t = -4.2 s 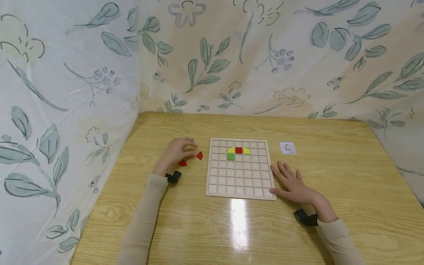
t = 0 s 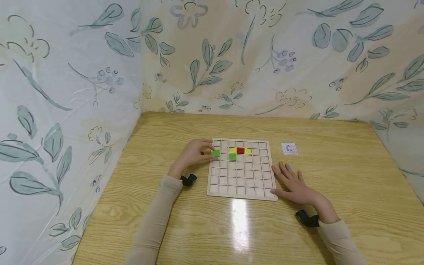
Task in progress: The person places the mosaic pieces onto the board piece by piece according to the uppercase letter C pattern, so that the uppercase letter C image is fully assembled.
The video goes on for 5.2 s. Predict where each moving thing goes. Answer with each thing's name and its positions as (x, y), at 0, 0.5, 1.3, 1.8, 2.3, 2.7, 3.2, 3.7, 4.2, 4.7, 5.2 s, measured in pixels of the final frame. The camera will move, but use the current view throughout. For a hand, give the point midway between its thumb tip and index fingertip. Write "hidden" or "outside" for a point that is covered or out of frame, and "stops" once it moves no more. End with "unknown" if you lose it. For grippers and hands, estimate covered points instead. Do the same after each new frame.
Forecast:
green square tile: (216, 154) (222, 156) (231, 163) stops
left hand: (216, 155) (222, 157) (230, 164) (231, 165) (232, 165) (232, 165) (227, 160) (215, 156) (205, 156) (194, 159) (187, 164)

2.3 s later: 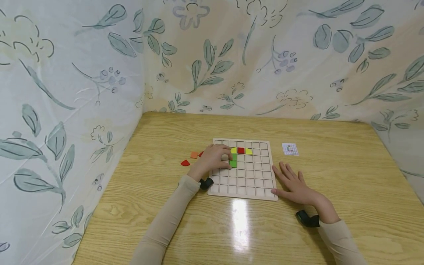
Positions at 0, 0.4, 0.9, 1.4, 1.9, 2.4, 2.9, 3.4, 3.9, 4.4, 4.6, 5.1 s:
red quarter-circle tile: (185, 163) (185, 163) (185, 163) (185, 163) (185, 163) (185, 163) (185, 163) (185, 164) (187, 163) (195, 163) (198, 163) (207, 163)
left hand: (233, 165) (233, 165) (227, 160) (216, 155) (206, 156) (195, 159) (188, 163) (187, 164) (189, 163) (197, 163) (201, 163) (210, 164)

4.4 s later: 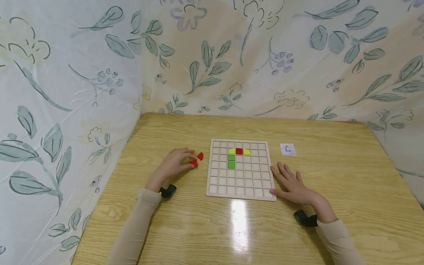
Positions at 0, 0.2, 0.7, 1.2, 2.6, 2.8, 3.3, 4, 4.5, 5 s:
red quarter-circle tile: (194, 163) (197, 164) (206, 164) (217, 164) (231, 173) stops
left hand: (196, 164) (199, 164) (209, 164) (220, 165) (234, 173) (234, 174) (235, 173) (224, 167) (210, 163) (199, 160)

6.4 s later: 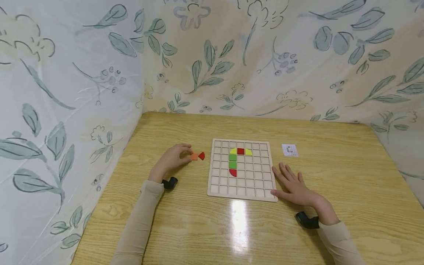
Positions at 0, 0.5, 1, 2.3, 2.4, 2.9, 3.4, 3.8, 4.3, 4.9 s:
orange square tile: (194, 157) (194, 156) (202, 157) (224, 165) (226, 165) (234, 168) (238, 174) stops
left hand: (193, 157) (193, 156) (201, 158) (224, 166) (226, 166) (233, 169) (238, 174) stops

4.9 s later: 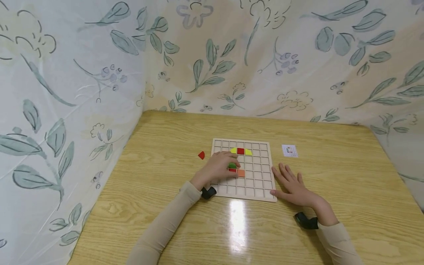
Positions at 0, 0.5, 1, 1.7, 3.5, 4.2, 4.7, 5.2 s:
red quarter-circle tile: (201, 155) (201, 155) (202, 155) (202, 155) (205, 156) (216, 158) (223, 161) (230, 165)
left hand: (241, 173) (234, 167) (220, 160) (205, 155) (206, 156) (217, 159) (224, 161) (232, 165)

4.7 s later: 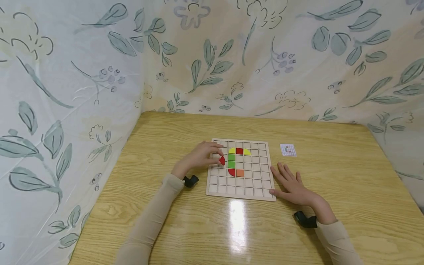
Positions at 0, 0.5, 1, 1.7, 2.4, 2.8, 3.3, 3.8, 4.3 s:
red quarter-circle tile: (222, 160) (229, 165) (237, 168) (241, 170) (241, 172) (243, 172) (247, 171) stops
left hand: (223, 161) (230, 165) (239, 168) (243, 170) (243, 173) (245, 174) stops

